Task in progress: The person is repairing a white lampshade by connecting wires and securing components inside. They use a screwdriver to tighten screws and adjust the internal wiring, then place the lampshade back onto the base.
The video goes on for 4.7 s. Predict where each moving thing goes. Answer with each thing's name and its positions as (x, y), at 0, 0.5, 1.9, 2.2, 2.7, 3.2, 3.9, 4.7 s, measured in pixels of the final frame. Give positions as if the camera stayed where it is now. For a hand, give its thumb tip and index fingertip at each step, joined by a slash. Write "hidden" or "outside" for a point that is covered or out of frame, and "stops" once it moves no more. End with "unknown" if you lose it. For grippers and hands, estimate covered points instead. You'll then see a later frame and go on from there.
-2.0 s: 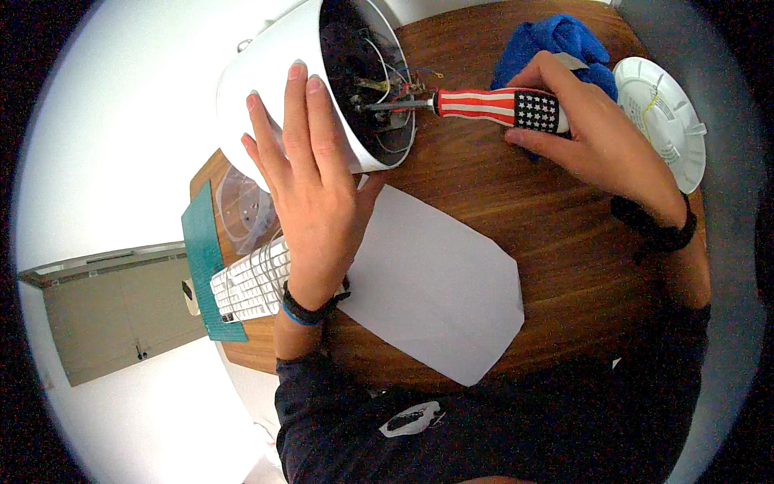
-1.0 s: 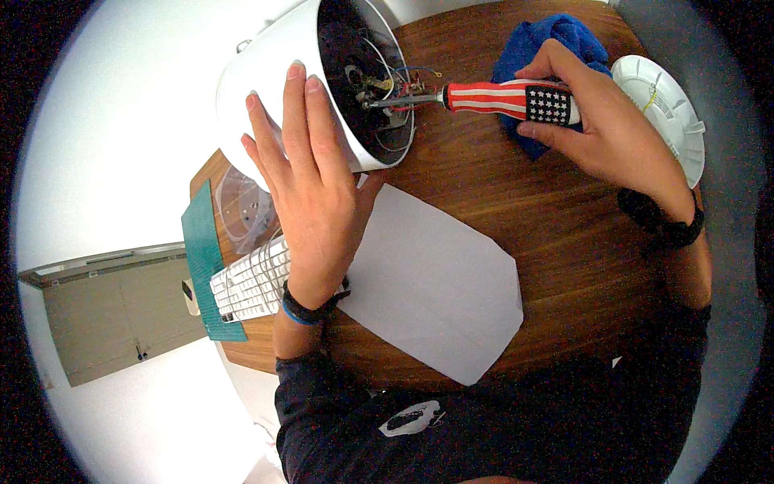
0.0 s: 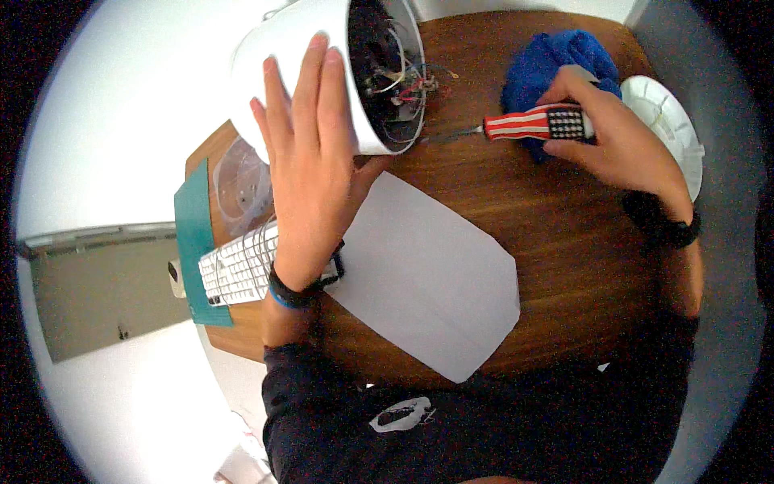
white lampshade housing with wiring: (329, 75) (323, 93) (312, 126) stops
stars-and-stripes screwdriver: (514, 126) (484, 180) (464, 178) stops
left hand: (382, 149)/(339, 46) (372, 141)/(329, 54) (258, 183)/(258, 181) (256, 183)/(256, 183) (257, 185)/(258, 182) (254, 188)/(254, 186) (250, 236)/(243, 231) (357, 250)/(345, 237)
right hand: (547, 143)/(547, 105) (517, 179)/(503, 153) (417, 258)/(376, 236) (412, 246)/(363, 222) (411, 253)/(365, 229) (413, 244)/(372, 221) (379, 267)/(356, 257) (363, 233)/(379, 230)

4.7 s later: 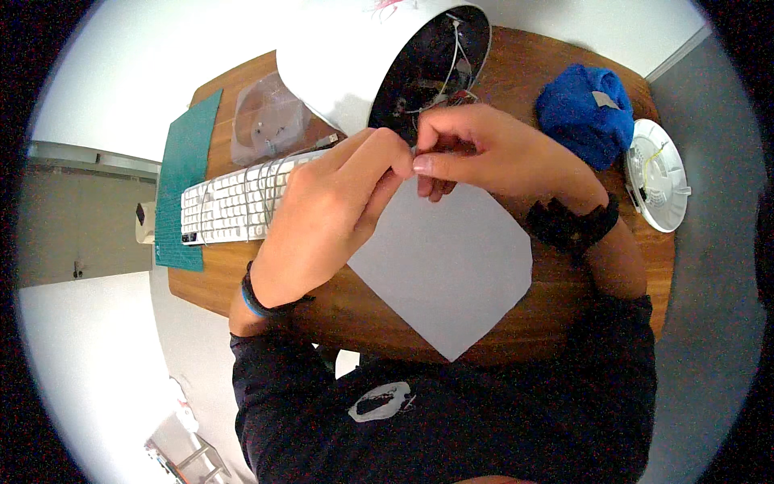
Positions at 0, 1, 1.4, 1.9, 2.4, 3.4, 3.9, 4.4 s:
white lampshade housing with wiring: (381, 60) (379, 88) (378, 91) (377, 95) (379, 92) (382, 71) (374, 61) (406, 55)
small metal screw: (414, 151) (439, 112) (440, 115) hidden hidden hidden hidden hidden
left hand: (396, 188)/(395, 166) (447, 199)/(421, 119) unknown
right hand: (413, 168)/(423, 175) (448, 115)/(449, 102) (446, 117)/(443, 102) (468, 113)/(464, 105) (462, 120)/(454, 110) (494, 109)/(477, 74) (473, 97)/(470, 72) (492, 119)/(494, 107)

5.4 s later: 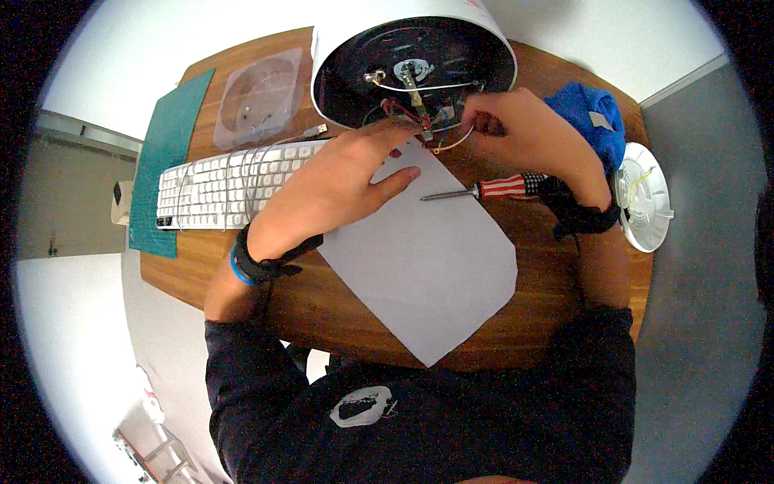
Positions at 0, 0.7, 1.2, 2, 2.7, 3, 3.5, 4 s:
left hand: (415, 170)/(416, 136) (427, 164)/(434, 133) (420, 146)/(430, 132) (418, 136)/(427, 121) (411, 122)/(419, 108) (413, 124)/(398, 84) (421, 132)/(403, 103) (423, 128)/(392, 106)
right hand: (475, 137)/(469, 123) (466, 121)/(464, 112) (469, 121)/(466, 109) (445, 134)/(442, 119) (448, 132)/(441, 113) (447, 132)/(445, 113) (440, 143)/(445, 125) (433, 143)/(441, 116)

